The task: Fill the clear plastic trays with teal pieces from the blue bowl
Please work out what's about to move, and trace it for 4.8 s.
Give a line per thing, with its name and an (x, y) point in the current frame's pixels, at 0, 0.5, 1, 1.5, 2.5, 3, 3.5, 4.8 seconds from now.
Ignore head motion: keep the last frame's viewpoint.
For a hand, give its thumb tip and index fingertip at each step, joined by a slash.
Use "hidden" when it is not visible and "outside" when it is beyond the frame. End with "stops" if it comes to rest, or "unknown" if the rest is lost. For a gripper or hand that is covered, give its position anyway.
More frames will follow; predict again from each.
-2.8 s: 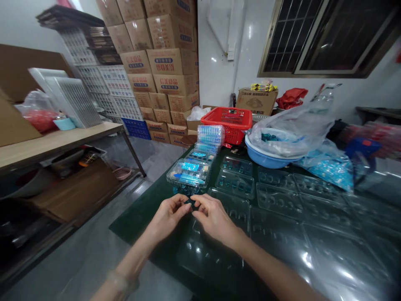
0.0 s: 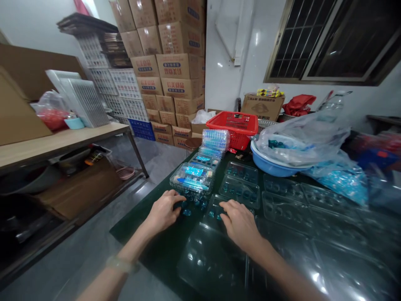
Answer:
teal plastic piece: (180, 206) (203, 207) (237, 229) (225, 235) (235, 245) (238, 248) (242, 252) (231, 223)
left hand: (182, 208)/(188, 202) (200, 204)/(200, 213) (234, 243)/(236, 233) (224, 250)/(223, 244) (221, 249)/(227, 247) (232, 247)/(234, 262) (236, 247)/(233, 243) (190, 210)/(192, 204)
right hand: (226, 213)/(219, 206) (221, 222)/(215, 206) (240, 239)/(239, 225) (231, 232)/(232, 227) (235, 252)/(234, 238) (237, 254)/(243, 249) (247, 264)/(245, 261) (225, 224)/(218, 211)

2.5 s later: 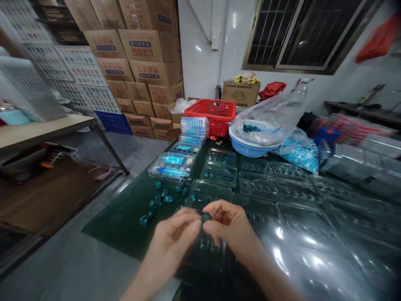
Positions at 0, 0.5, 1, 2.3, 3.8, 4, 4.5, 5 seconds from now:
teal plastic piece: (206, 218) (209, 220) (214, 224) (206, 202) stops
teal plastic piece: hidden hidden hidden (166, 198) (215, 203) (215, 202) hidden hidden
left hand: (194, 225)/(200, 222) (205, 222)/(206, 233) (209, 221)/(208, 219) (165, 197)/(169, 192) (163, 196)/(166, 192) (160, 193)/(169, 183) (179, 184)/(180, 180) (175, 181)/(172, 187)
right hand: (206, 224)/(206, 214) (209, 226)/(215, 221) (219, 233)/(217, 230) (201, 204)/(194, 194) (219, 201)/(214, 196) (217, 198)/(211, 192) (209, 200)/(202, 194) (172, 190)/(176, 187)

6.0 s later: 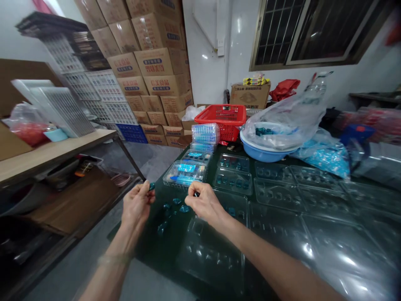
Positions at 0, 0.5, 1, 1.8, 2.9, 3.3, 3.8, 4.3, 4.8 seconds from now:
teal plastic piece: (152, 186) (182, 196) (223, 233) (250, 227) (242, 213) hidden hidden hidden (241, 216)
teal plastic piece: hidden hidden hidden hidden hidden hidden (207, 204) (220, 208) (212, 245)
left hand: (159, 182)/(157, 189) (182, 192)/(181, 202) (223, 228)/(217, 244) (225, 230)/(229, 238) (181, 204)/(184, 196) (199, 198)/(204, 193) (208, 210)/(206, 209) (198, 204)/(202, 198) (212, 250)/(209, 239)
right hand: (188, 197)/(188, 197) (195, 194)/(189, 195) (230, 243)/(230, 244) (251, 230)/(246, 225) (247, 213)/(239, 206) (241, 216)/(233, 213) (206, 206)/(205, 205) (219, 211)/(219, 210) (215, 253)/(216, 255)

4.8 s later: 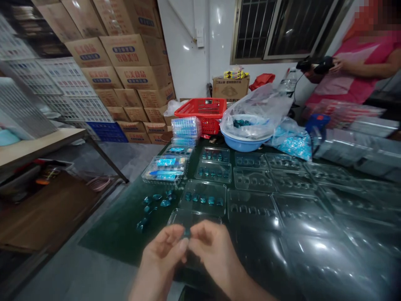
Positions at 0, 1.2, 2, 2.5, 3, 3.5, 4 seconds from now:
teal plastic piece: (187, 234) (176, 269) (180, 266) (164, 252) (165, 244) (162, 248) (163, 251)
left hand: (187, 238)/(185, 229) (174, 275)/(174, 272) (177, 267)/(173, 283) (163, 252)/(159, 258) (142, 244)/(144, 238) (159, 260)/(163, 246) (157, 260)/(165, 242)
right hand: (189, 240)/(189, 242) (178, 280)/(186, 276) (183, 275)/(185, 267) (171, 257)/(170, 261) (170, 237)/(172, 238) (163, 250)/(170, 248) (178, 228)/(177, 227)

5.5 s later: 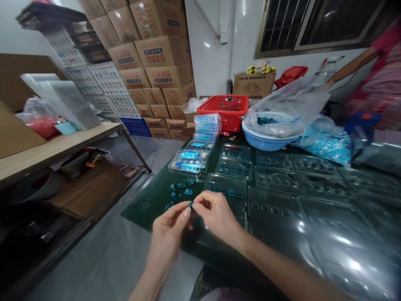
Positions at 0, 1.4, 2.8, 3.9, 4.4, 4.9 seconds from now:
teal plastic piece: (191, 205) (203, 219) (208, 223) hidden hidden hidden
teal plastic piece: hidden hidden hidden (197, 211) (204, 220) (211, 220)
left hand: (188, 213)/(190, 204) (199, 222)/(199, 214) (195, 229)/(196, 220) (193, 218)/(194, 207) (199, 222)/(202, 214) (206, 218)/(207, 214)
right hand: (197, 205)/(194, 210) (210, 221)/(213, 217) (209, 226)/(210, 224) (201, 212)/(198, 216) (210, 218)/(208, 228) (221, 217)/(223, 228)

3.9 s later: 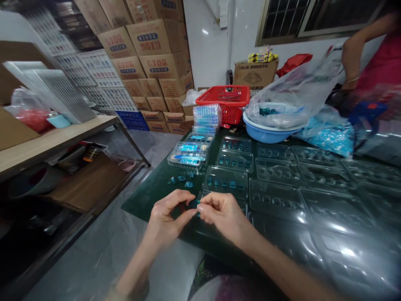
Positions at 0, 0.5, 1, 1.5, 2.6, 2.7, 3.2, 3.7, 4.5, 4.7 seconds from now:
teal plastic piece: (197, 204) (205, 213) (213, 212) (224, 206) (231, 216) (232, 217) (224, 216) (225, 217) hidden hidden
left hand: (194, 211)/(194, 200) (200, 214)/(202, 207) (207, 210)/(208, 206) (222, 207)/(223, 203) (224, 218)/(228, 213) (223, 219)/(228, 212) (222, 219)/(228, 220) (221, 221)/(228, 224) (219, 219)/(227, 220) (218, 219)/(227, 220)
right hand: (202, 205)/(199, 208) (211, 211)/(210, 220) (222, 210)/(224, 220) (226, 203)/(228, 214) (238, 210)/(234, 211) (239, 208)/(236, 209) (225, 219)/(225, 220) (225, 225)/(230, 219) (230, 222)/(229, 224) (230, 222)/(230, 223)

